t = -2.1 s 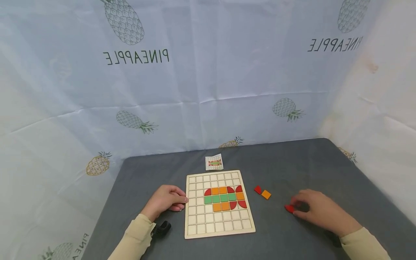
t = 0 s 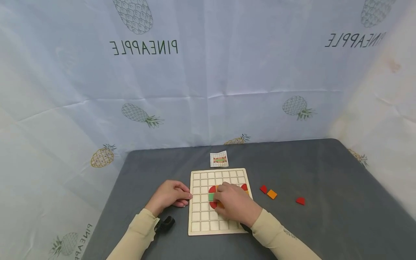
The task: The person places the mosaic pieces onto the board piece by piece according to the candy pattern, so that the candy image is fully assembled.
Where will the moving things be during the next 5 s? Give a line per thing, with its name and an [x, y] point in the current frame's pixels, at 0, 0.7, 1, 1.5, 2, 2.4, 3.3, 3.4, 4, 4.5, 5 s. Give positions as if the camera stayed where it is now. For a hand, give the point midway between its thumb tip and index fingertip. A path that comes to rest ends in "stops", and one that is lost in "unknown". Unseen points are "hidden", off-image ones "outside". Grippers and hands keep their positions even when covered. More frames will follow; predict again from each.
red quarter-circle mosaic piece: [264, 189] [264, 189] [264, 189] [264, 188] [264, 188] [262, 188] [210, 186] [207, 187] [202, 190] stops
right hand: [214, 209] [216, 207] [237, 193] [264, 192] [264, 193] [262, 193] [209, 191] [206, 192] [203, 194] [204, 194] [232, 193]

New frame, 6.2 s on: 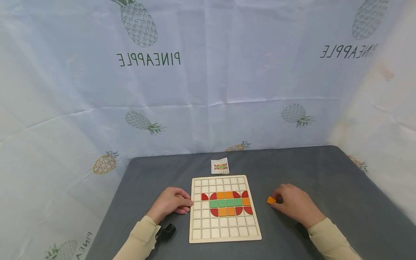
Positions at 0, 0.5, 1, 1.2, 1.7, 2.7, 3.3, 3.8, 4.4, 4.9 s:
orange square mosaic piece: [272, 201] [249, 194] [217, 197] [210, 201] [205, 204] stops
right hand: [274, 207] [251, 199] [218, 202] [210, 205] [207, 207] [206, 207] [237, 207] [294, 217] [301, 214] [295, 214]

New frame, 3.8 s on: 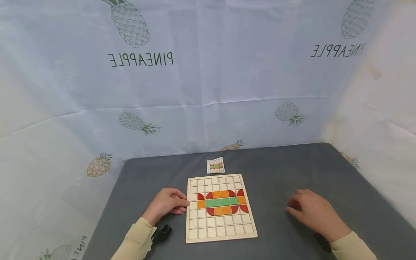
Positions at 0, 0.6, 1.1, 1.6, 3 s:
red quarter-circle mosaic piece: [295, 204] [293, 203] [288, 203] [268, 198] hidden
right hand: [289, 214] [295, 211] [289, 211] [268, 204] unknown

